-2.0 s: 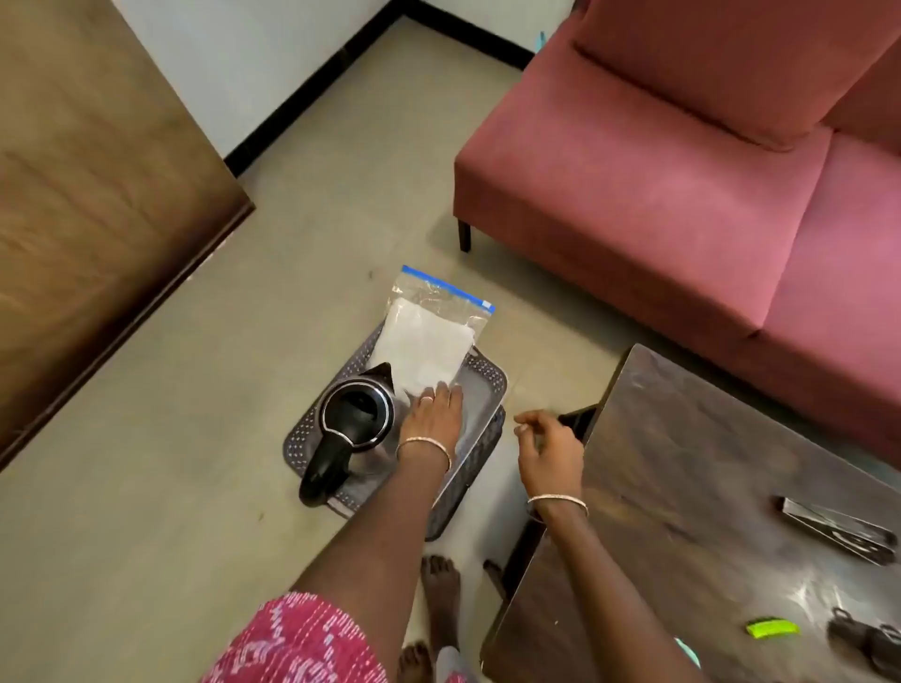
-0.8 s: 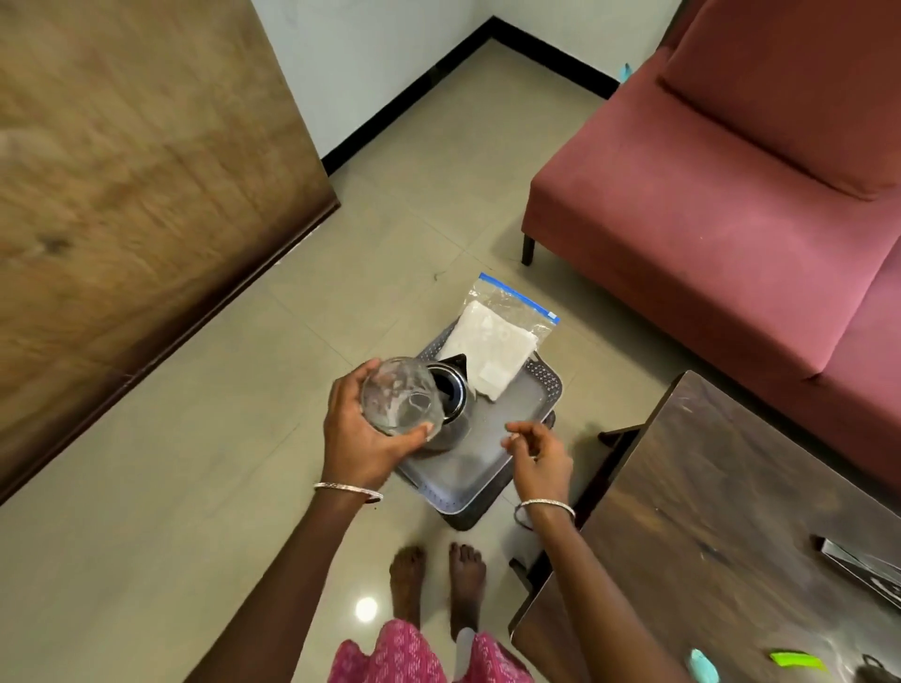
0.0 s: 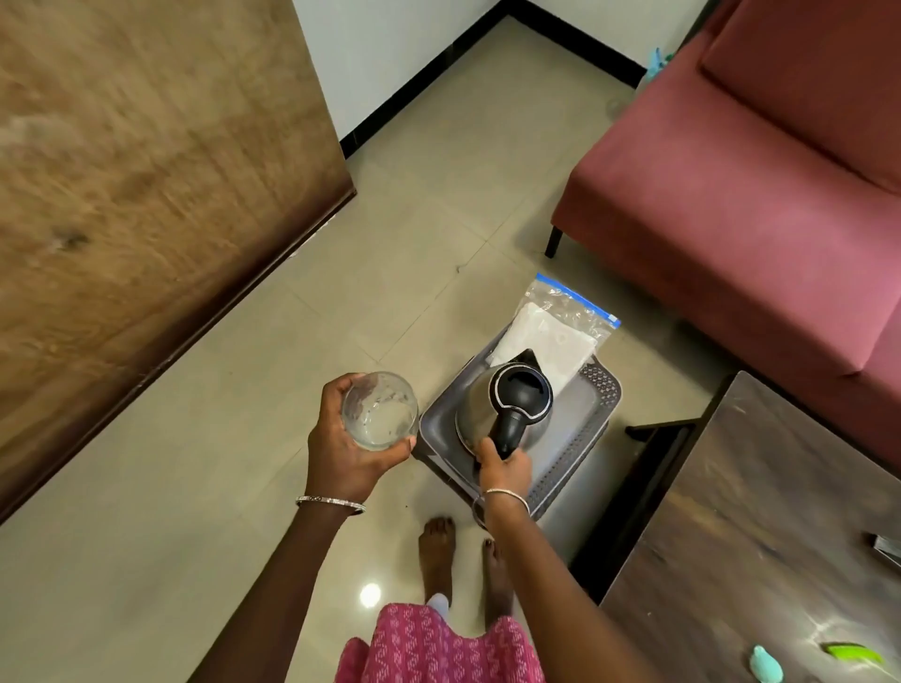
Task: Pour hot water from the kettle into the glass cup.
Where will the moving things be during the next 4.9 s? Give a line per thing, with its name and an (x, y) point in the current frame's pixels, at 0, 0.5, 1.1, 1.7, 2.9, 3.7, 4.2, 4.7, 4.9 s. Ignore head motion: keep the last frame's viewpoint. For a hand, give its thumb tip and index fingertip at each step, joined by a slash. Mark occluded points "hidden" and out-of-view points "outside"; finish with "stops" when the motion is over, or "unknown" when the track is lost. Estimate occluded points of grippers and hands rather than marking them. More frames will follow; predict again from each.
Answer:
clear glass cup: (380, 411) (404, 386) (458, 377) (476, 398) (486, 396) (497, 401) (501, 398) (500, 388) (497, 387)
steel kettle with black handle: (507, 404) (525, 431) (624, 431) (653, 481) (690, 485) (716, 501) (719, 497) (718, 487) (707, 479)
left hand: (416, 446)/(369, 381) (431, 427)/(399, 357) (482, 424)/(454, 345) (499, 454)/(476, 366) (513, 454)/(485, 363) (521, 458)/(493, 370) (523, 455)/(499, 365) (522, 444)/(497, 357) (520, 445)/(495, 357)
right hand: (481, 445)/(481, 455) (537, 460)/(569, 478) (607, 426)/(715, 424) (606, 451)/(733, 434) (649, 469)/(764, 441) (665, 475)/(794, 452) (668, 470)/(789, 445) (664, 458)/(797, 438) (653, 453)/(779, 428)

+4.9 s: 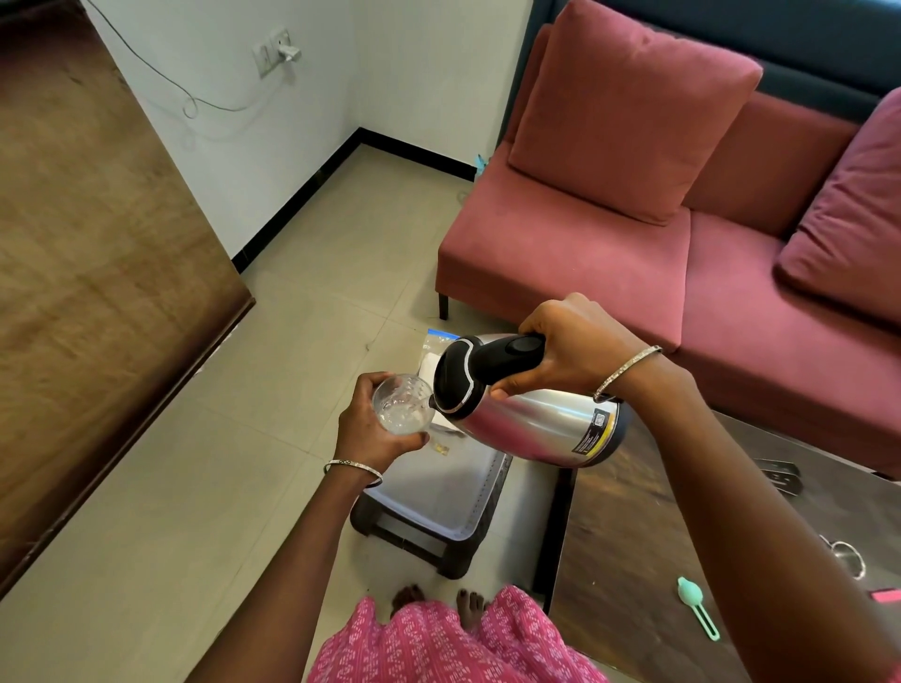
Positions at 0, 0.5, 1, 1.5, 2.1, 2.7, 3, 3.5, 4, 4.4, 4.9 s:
clear glass cup: (403, 404) (401, 403) (399, 403) (401, 400) (400, 404) (390, 407) (388, 405) (393, 405) (397, 402) (385, 406) (335, 433)
steel kettle with black handle: (524, 401) (521, 398) (520, 395) (519, 398) (520, 401) (510, 401) (507, 399) (511, 402) (514, 401) (491, 408) (448, 429)
left hand: (430, 442)/(396, 383) (427, 438)/(394, 380) (426, 439)/(392, 382) (427, 437)/(394, 382) (428, 441)/(393, 384) (419, 442)/(384, 386) (416, 440)/(380, 384) (420, 438)/(385, 383) (424, 434)/(390, 380) (411, 438)/(377, 385) (365, 463)/(327, 410)
right hand: (491, 395)/(551, 361) (485, 388)/(544, 355) (482, 385)/(541, 350) (482, 388)/(541, 353) (481, 390)/(534, 356) (468, 391)/(523, 358) (466, 388)/(520, 356) (472, 387)/(526, 358) (477, 384)/(529, 357) (483, 380)/(522, 375) (445, 405)/(458, 421)

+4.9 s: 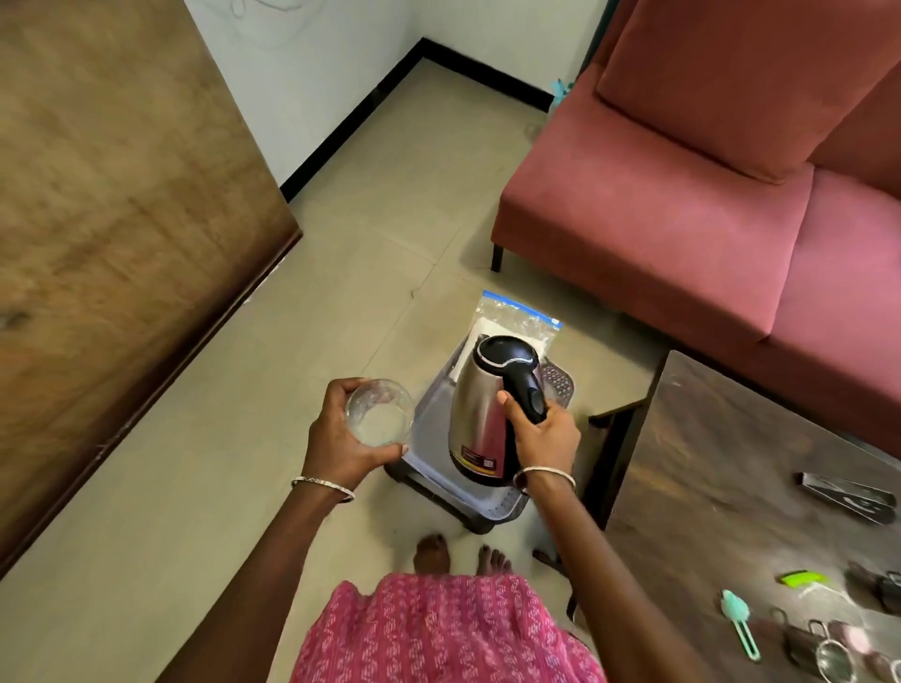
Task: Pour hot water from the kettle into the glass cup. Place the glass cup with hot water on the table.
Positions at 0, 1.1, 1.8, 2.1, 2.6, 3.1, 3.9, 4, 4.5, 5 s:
clear glass cup: (379, 414) (356, 418) (371, 430) (408, 446) (555, 552) outside outside outside outside outside
steel kettle with black handle: (497, 408) (467, 419) (461, 414) stops
left hand: (409, 452)/(372, 387) (386, 450)/(347, 391) (402, 464)/(364, 402) (439, 491)/(404, 418) (597, 634)/(573, 528) outside outside outside outside outside
right hand: (502, 394)/(514, 412) (440, 432)/(460, 439) (410, 463)/(426, 460) (476, 482)/(472, 479) (571, 613)/(580, 529) outside outside outside outside outside

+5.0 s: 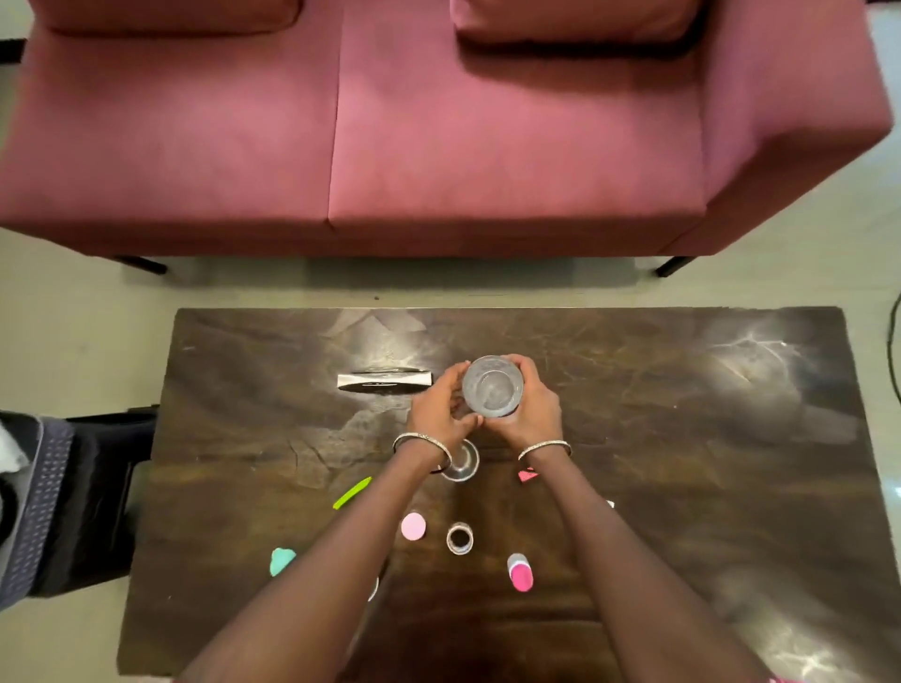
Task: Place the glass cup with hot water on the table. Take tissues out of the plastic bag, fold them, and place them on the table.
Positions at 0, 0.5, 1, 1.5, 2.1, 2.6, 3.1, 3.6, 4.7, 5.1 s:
plastic zip bag of tissues: (10, 449) (10, 449) (10, 449) (10, 449) (10, 449) (10, 449) (10, 449) (3, 406) outside outside
left hand: (482, 425)/(472, 369) (466, 396)/(465, 354) (446, 395)/(450, 370) (355, 464)/(366, 448) outside/(7, 660) outside outside outside outside outside
right hand: (470, 413)/(501, 364) (471, 398)/(494, 352) (489, 406)/(507, 354) (466, 481)/(462, 472) (119, 621)/(119, 617) outside outside outside outside outside

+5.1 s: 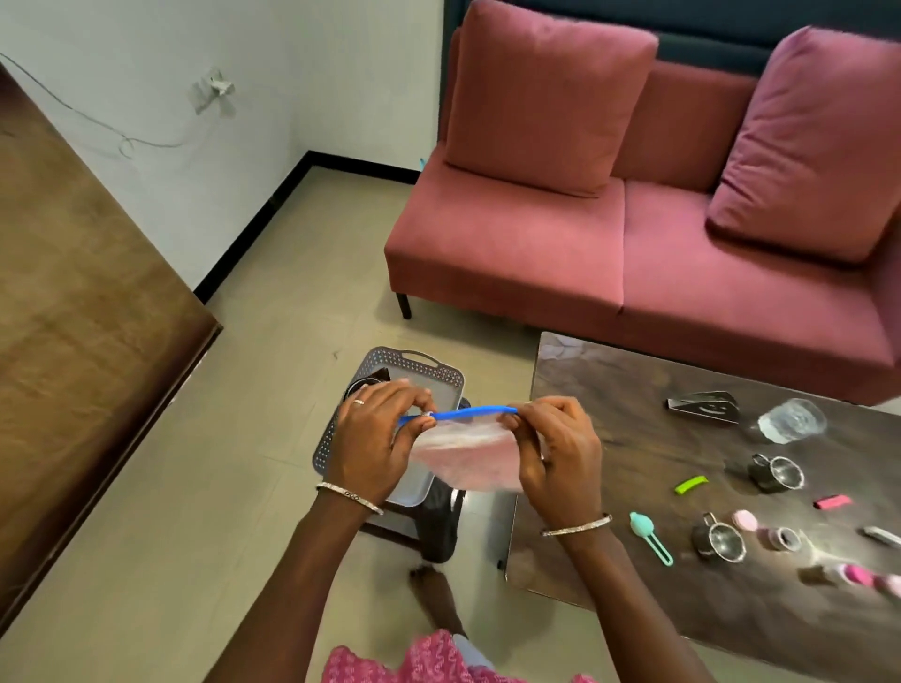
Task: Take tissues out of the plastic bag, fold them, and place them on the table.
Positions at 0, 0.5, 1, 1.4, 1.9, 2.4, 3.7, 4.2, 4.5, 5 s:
plastic zip bag of tissues: (467, 448) (601, 524) (770, 559) outside outside outside (790, 381) (766, 368) (769, 372) (786, 380)
left hand: (429, 413)/(429, 411) (522, 457)/(517, 452) (782, 484)/(795, 473) outside outside outside (821, 309)/(822, 303) (682, 334)/(700, 351) (719, 353)/(728, 352) (735, 358)/(740, 359)
right hand: (515, 419)/(508, 418) (708, 511)/(694, 505) (839, 555)/(853, 530) outside outside outside (825, 363)/(811, 333) (849, 343)/(843, 314) (841, 350)/(840, 343) (864, 351)/(865, 354)

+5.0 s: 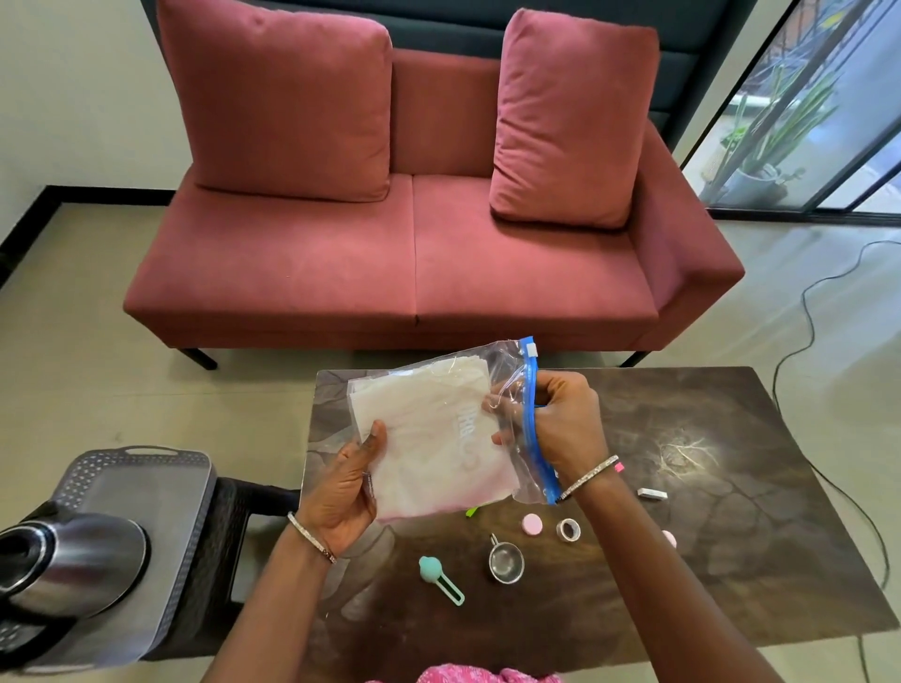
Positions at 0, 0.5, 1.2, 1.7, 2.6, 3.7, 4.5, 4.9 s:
plastic zip bag of tissues: (446, 432) (465, 439) (479, 441) (492, 450) (537, 494) (379, 507) (357, 506) (357, 506)
white tissue: hidden (516, 422) (580, 406) (617, 374) (520, 412) (445, 457) (432, 460) (431, 468)
left hand: (384, 424)/(408, 414) (393, 428)/(418, 419) (406, 435)/(423, 423) (410, 438)/(421, 427) (501, 411)/(501, 405) (363, 506)/(363, 506) (396, 421)/(408, 416) (413, 416)/(417, 418)
right hand: (484, 399)/(493, 397) (529, 393)/(531, 394) (624, 372)/(645, 360) (606, 393)/(591, 397) (522, 451)/(521, 447) (461, 472)/(448, 460) (445, 448)/(431, 424) (448, 462)/(429, 404)

